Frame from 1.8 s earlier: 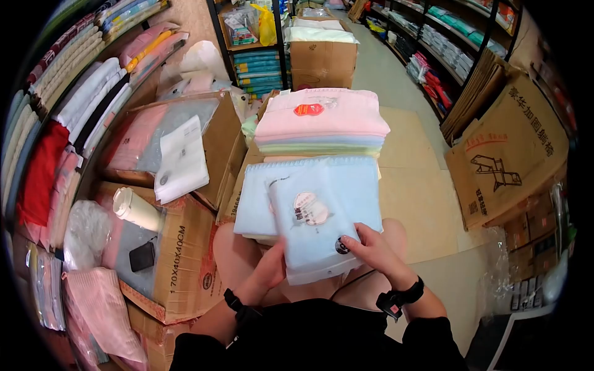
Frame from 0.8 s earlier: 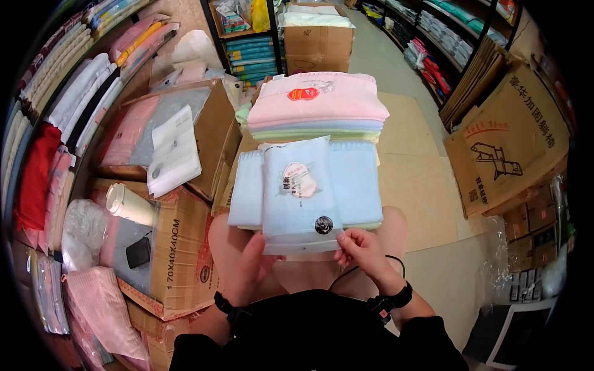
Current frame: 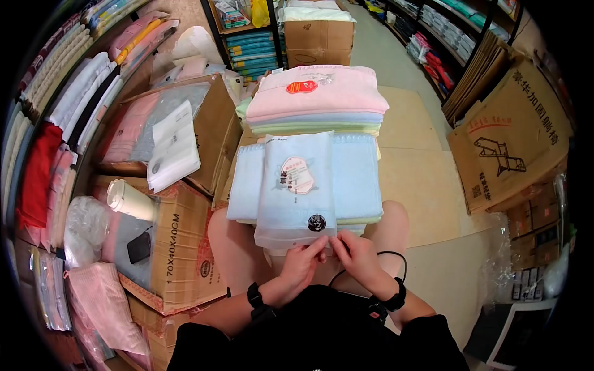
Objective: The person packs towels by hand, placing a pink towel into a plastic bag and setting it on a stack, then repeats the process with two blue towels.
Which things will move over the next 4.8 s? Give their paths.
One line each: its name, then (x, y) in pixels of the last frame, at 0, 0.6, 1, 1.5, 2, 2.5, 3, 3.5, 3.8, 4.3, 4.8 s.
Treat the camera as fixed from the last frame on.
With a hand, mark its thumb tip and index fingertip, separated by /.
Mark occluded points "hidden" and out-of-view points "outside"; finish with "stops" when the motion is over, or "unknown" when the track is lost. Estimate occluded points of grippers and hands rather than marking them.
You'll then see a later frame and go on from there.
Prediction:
blue towel in a clear plastic bag: (296, 190) (297, 191) (297, 192) (310, 191) (309, 191) (309, 191) (307, 191) (309, 197) (305, 198) (301, 198) (300, 198)
left hand: (322, 237)/(323, 237) (315, 236)/(318, 237) (296, 237)/(296, 233) (294, 245)/(305, 253) (301, 247)/(315, 257) (311, 258)/(317, 263) (311, 259)/(314, 264) (300, 260)/(302, 267) (289, 260)/(291, 266) (271, 247)/(281, 252) (271, 249)/(283, 262)
right hand: (332, 239)/(337, 244) (329, 244)/(331, 245) (337, 239)/(338, 244) (367, 214)/(361, 222) (344, 234)/(340, 244) (314, 249)/(308, 250) (322, 245)/(316, 246) (346, 227)/(340, 227) (363, 219)/(354, 221) (352, 237)/(344, 252) (350, 233)/(346, 248)

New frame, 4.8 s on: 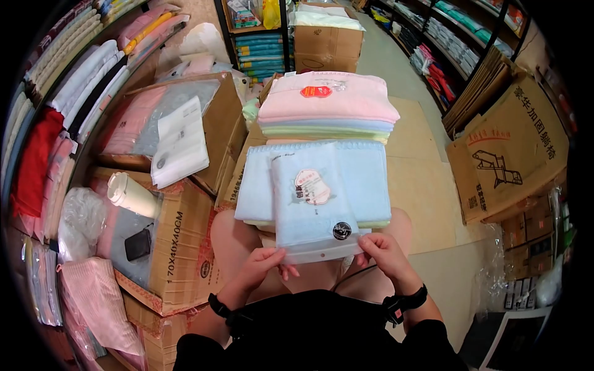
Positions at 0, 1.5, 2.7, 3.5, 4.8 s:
blue towel in a clear plastic bag: (313, 201) (299, 202) (320, 209) (313, 191) hidden
left hand: (282, 251)/(293, 265) (298, 247)/(302, 246) (313, 252)/(315, 236) (307, 239)/(309, 228) (246, 204)/(251, 189)
right hand: (361, 237)/(356, 251) (336, 247)/(334, 260) (356, 233)/(353, 213) (382, 225)/(383, 196) (368, 217)/(362, 214)

